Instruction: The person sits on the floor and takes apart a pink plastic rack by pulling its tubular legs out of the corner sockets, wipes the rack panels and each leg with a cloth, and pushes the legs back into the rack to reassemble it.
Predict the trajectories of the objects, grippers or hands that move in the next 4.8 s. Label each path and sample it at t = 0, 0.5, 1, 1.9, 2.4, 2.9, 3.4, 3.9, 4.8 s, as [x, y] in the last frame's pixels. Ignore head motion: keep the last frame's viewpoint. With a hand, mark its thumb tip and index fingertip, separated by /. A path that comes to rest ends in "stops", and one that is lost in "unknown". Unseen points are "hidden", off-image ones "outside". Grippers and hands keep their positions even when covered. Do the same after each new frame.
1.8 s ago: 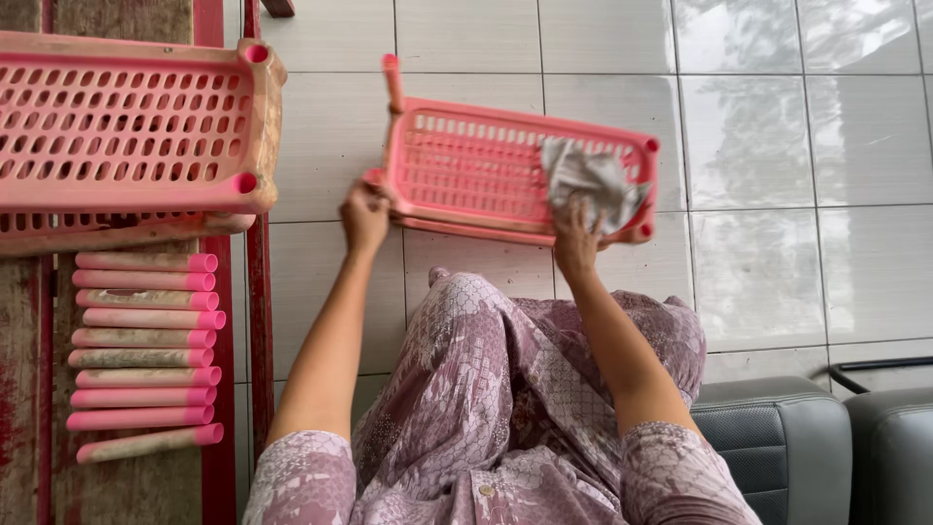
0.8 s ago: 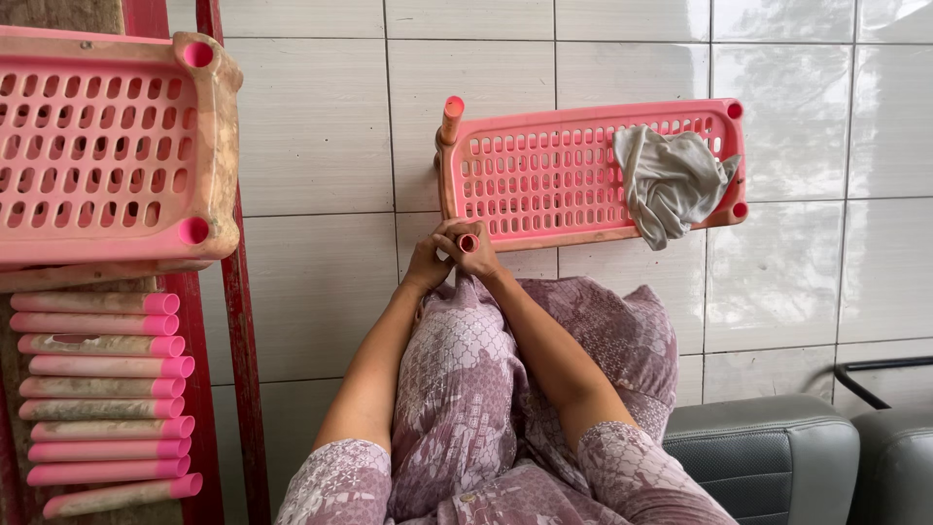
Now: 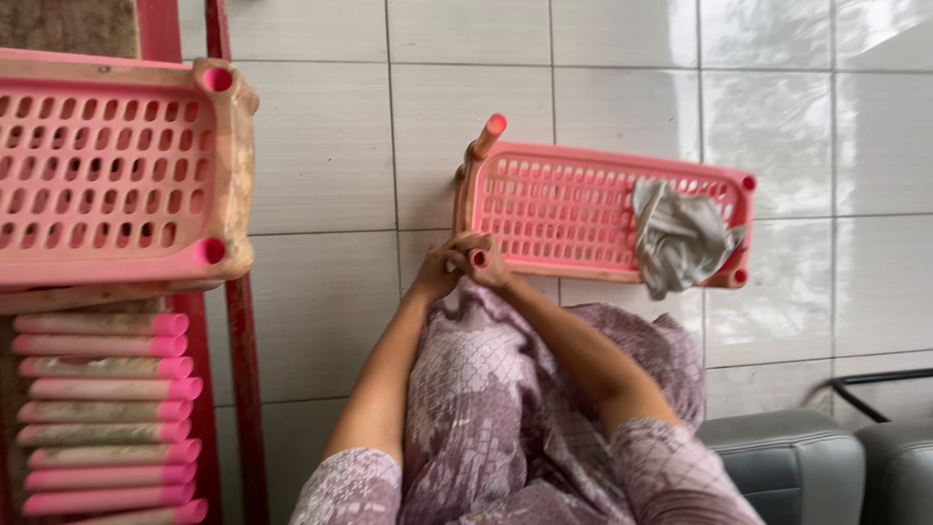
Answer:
pink plastic rack: [605, 214] [623, 212] [623, 216] [638, 252] stops
light grey cloth: [682, 236] [682, 236] [682, 236] [637, 251] [651, 305] [590, 292] [634, 238] [584, 248] [236, 302]
pink tubular leg: [478, 260] [503, 246] [510, 218] [687, 236] [671, 216] [670, 221] [571, 213] [579, 296] [257, 174]
left hand: [468, 262]/[471, 235] [478, 255]/[485, 235] [482, 262]/[489, 235] [591, 244]/[583, 199] [603, 235]/[601, 203] [549, 183]/[564, 188] [580, 185]/[586, 185] [522, 145]/[543, 162] [230, 238]/[254, 215]
right hand: [450, 257]/[449, 256] [482, 223]/[484, 244] [484, 223]/[491, 233] [681, 202]/[637, 205] [654, 191]/[628, 183] [645, 191]/[623, 192] [556, 252]/[587, 190] [557, 277]/[562, 277] [322, 204]/[311, 169]

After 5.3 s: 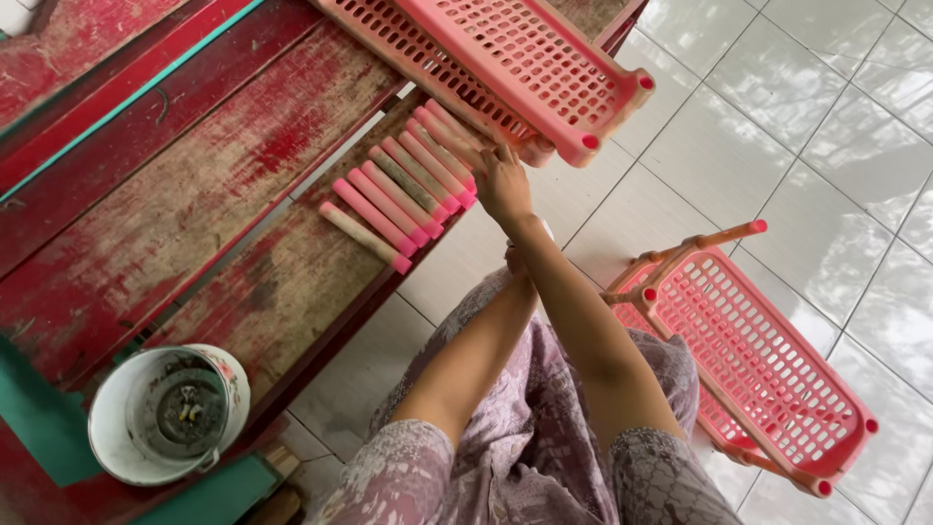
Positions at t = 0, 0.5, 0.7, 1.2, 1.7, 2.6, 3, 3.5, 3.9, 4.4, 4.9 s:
pink plastic rack: [746, 365] [746, 365] [746, 365] [796, 390] [788, 338] [797, 328] [794, 324] [785, 339] [782, 329] [782, 353] [782, 353]
light grey cloth: [539, 233] [536, 256] [578, 247] [629, 292] [587, 268] [614, 300] [608, 304] [612, 300] [607, 304] [606, 282] [736, 263]
pink tubular leg: [452, 141] [474, 134] stops
pink tubular leg: [735, 233] [735, 233] [735, 233] [735, 233] [670, 260] [673, 258] [684, 253] [679, 259] [685, 257] [754, 272] [746, 294]
left hand: [540, 224]/[546, 224] [564, 230]/[559, 229] [596, 239]/[590, 236] [636, 273]/[631, 270] [624, 281]/[623, 257] [638, 291]/[637, 262] [631, 279]/[638, 261] [635, 293]/[630, 275] [629, 284]/[640, 259] [610, 289]/[599, 256] [721, 290]/[727, 263]
right hand: [477, 172]/[482, 155] [546, 175]/[548, 160] [686, 237]/[701, 226] [643, 295]/[709, 290] [635, 280]/[665, 276] [634, 249]/[638, 264] [650, 239]/[652, 256] [634, 257]/[644, 268] [646, 242]/[648, 260] [737, 250]/[710, 259] [720, 274]/[695, 264]

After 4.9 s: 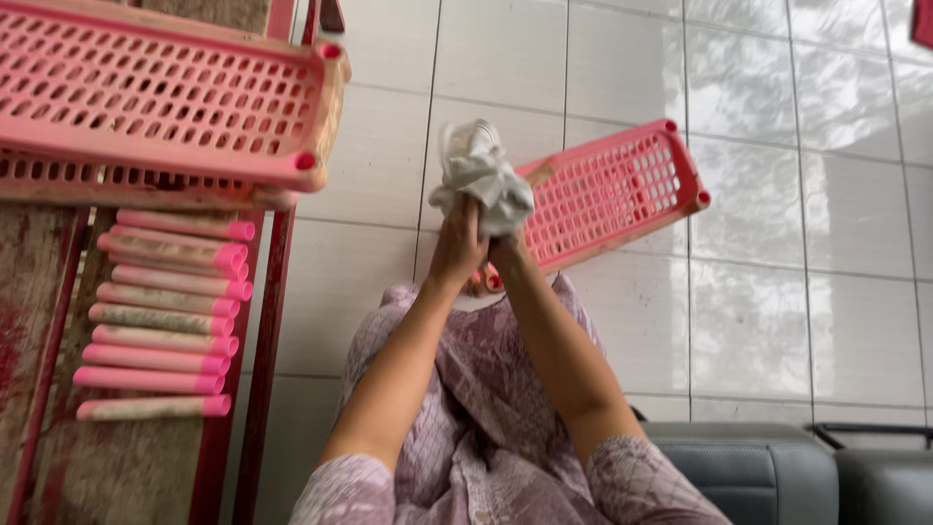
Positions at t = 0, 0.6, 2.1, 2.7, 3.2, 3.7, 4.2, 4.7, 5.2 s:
pink plastic rack: [590, 198] [590, 198] [590, 198] [590, 198] [590, 198] [590, 198] [590, 198] [590, 198] [572, 205]
light grey cloth: [480, 178] [443, 227] [443, 197] [450, 223] [475, 201] [460, 252] [367, 258] [381, 220] [620, 170]
pink tubular leg: [520, 185] [552, 165] [482, 201] [545, 181] [512, 193] [464, 106] [170, 283] [193, 294] [193, 294]
left hand: [488, 208]/[475, 183] [418, 191]/[431, 198] [454, 205]/[453, 211] [430, 184]/[440, 192] [511, 224]/[502, 229] [410, 213]/[428, 217] [357, 248]/[345, 257] [393, 222]/[400, 212] [489, 236]/[466, 226]
right hand: [496, 181]/[476, 186] [521, 162]/[513, 160] [498, 227]/[484, 208] [529, 195]/[518, 206] [544, 156]/[516, 178] [436, 161]/[448, 161] [210, 295]/[200, 265] [429, 183]/[429, 182] [613, 178]/[615, 165]

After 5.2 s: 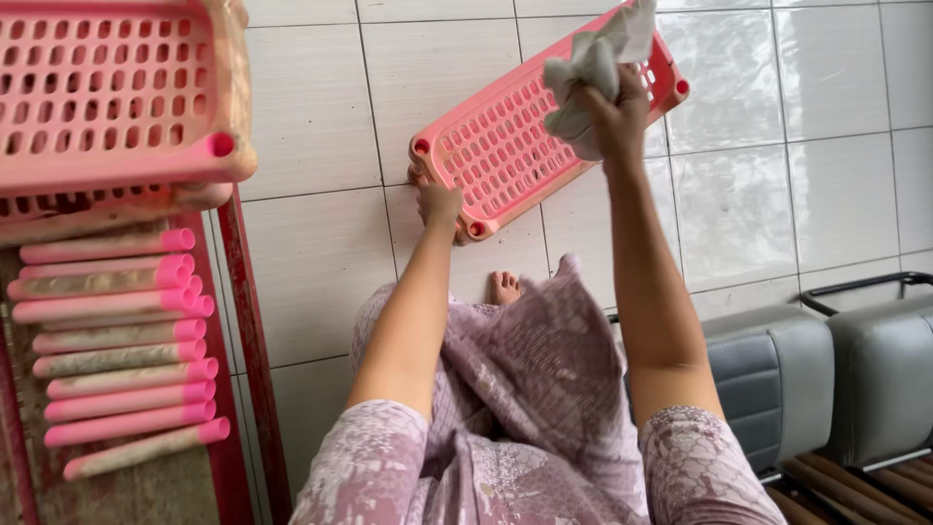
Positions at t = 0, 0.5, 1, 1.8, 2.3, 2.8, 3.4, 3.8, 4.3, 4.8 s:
pink plastic rack: [542, 128] [564, 115] [569, 112] [554, 113] [557, 117] [554, 111] [554, 125] [546, 132] stops
light grey cloth: [595, 80] [468, 151] [440, 113] [435, 169] [481, 182] [469, 158] [463, 168] [582, 149] [478, 180] [546, 141]
left hand: [456, 178]/[429, 170] [473, 206]/[446, 182] [467, 207]/[440, 176] [383, 176]/[431, 176] [444, 175]/[438, 172] [427, 176]/[428, 173] [421, 170]/[416, 169] [415, 164]/[411, 167] [409, 163]/[401, 158] [397, 169]/[396, 169]
right hand: [587, 92]/[588, 76] [505, 170]/[492, 160] [442, 151]/[428, 134] [467, 216]/[437, 200] [497, 204]/[483, 191] [469, 188]/[468, 161] [464, 207]/[459, 182] [574, 171]/[569, 163] [493, 215]/[475, 206] [528, 169]/[525, 153]

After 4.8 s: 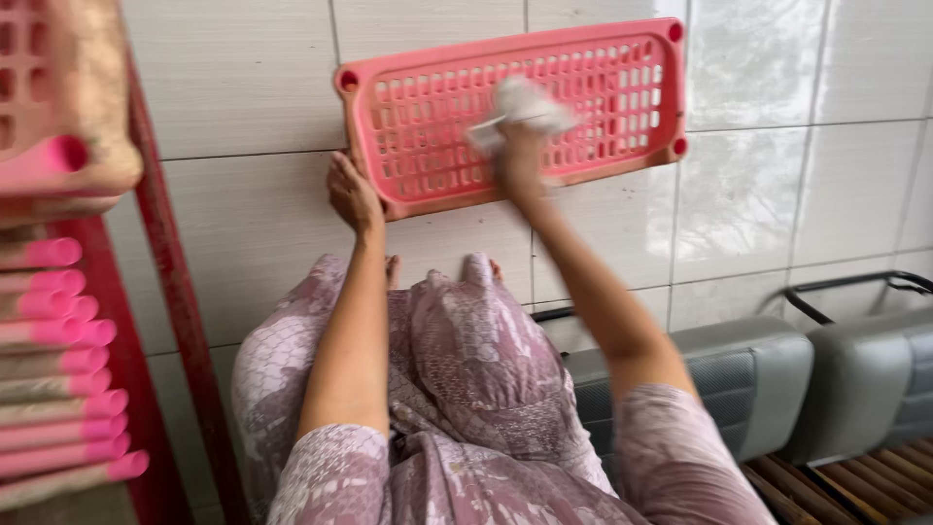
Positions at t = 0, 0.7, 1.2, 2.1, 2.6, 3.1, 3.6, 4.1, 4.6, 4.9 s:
pink plastic rack: [516, 117] [505, 108] [516, 121] [514, 121] [476, 118] [467, 105] [471, 105] [460, 92] [449, 78] [447, 80]
light grey cloth: [520, 117] [593, 70] [574, 59] [504, 72] [616, 48] [454, 143] [620, 77] [594, 138] [627, 154] [722, 53]
left hand: [338, 150]/[340, 147] [427, 171]/[419, 148] [468, 209]/[456, 186] [462, 206]/[448, 183] [439, 195]/[422, 167] [471, 190]/[426, 132] [476, 191]/[438, 133] [448, 173]/[468, 157] [479, 170]/[498, 155] [493, 180]/[495, 156]
right hand: [498, 150]/[495, 130] [542, 103]/[549, 81] [502, 80]/[520, 47] [444, 84]/[460, 60] [579, 89]/[596, 56] [478, 183]/[470, 166] [594, 126]/[592, 95] [610, 149]/[614, 144] [585, 164]/[591, 147] [681, 56]/[696, 23]

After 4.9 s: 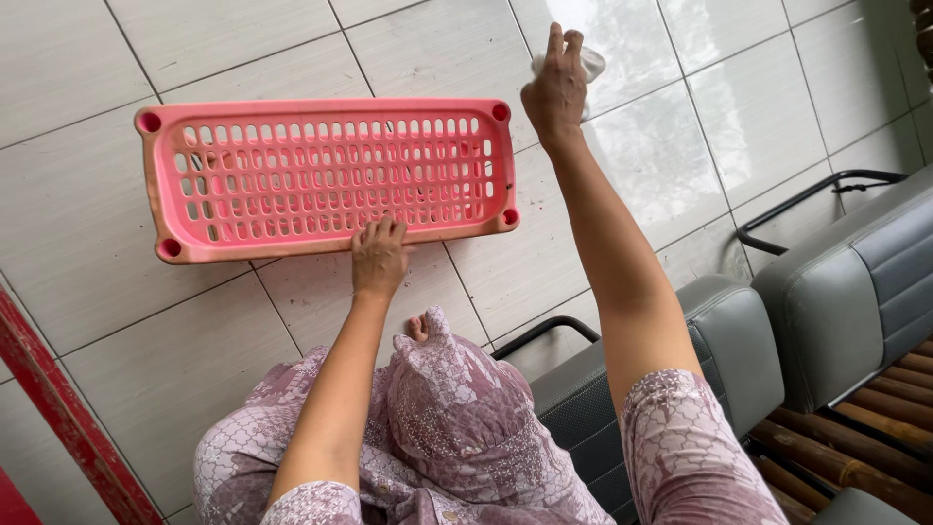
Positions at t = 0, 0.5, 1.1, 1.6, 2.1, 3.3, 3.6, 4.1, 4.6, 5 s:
pink plastic rack: [329, 176] [335, 177] [336, 174] [333, 176] [334, 174] [478, 150] [444, 133] [466, 136] [448, 139] [460, 126]
light grey cloth: [574, 64] [515, 131] [484, 109] [478, 84] [529, 196] [523, 162] [522, 151] [529, 124] [477, 143] [522, 108]
left hand: [409, 248]/[402, 226] [418, 247]/[403, 222] [422, 247]/[403, 222] [421, 245]/[403, 222] [427, 248]/[404, 220] [403, 109]/[392, 95] [376, 208]/[358, 216] [354, 245]/[361, 241] [378, 252]/[377, 246] [396, 235]/[378, 231]
right hand: [539, 79]/[540, 47] [513, 158]/[518, 152] [502, 167]/[485, 144] [507, 140]/[488, 102] [551, 193]/[546, 189] [497, 200]/[510, 188] [470, 189]/[455, 157] [504, 144]/[487, 119] [460, 179]/[431, 150] [496, 124]/[473, 98]

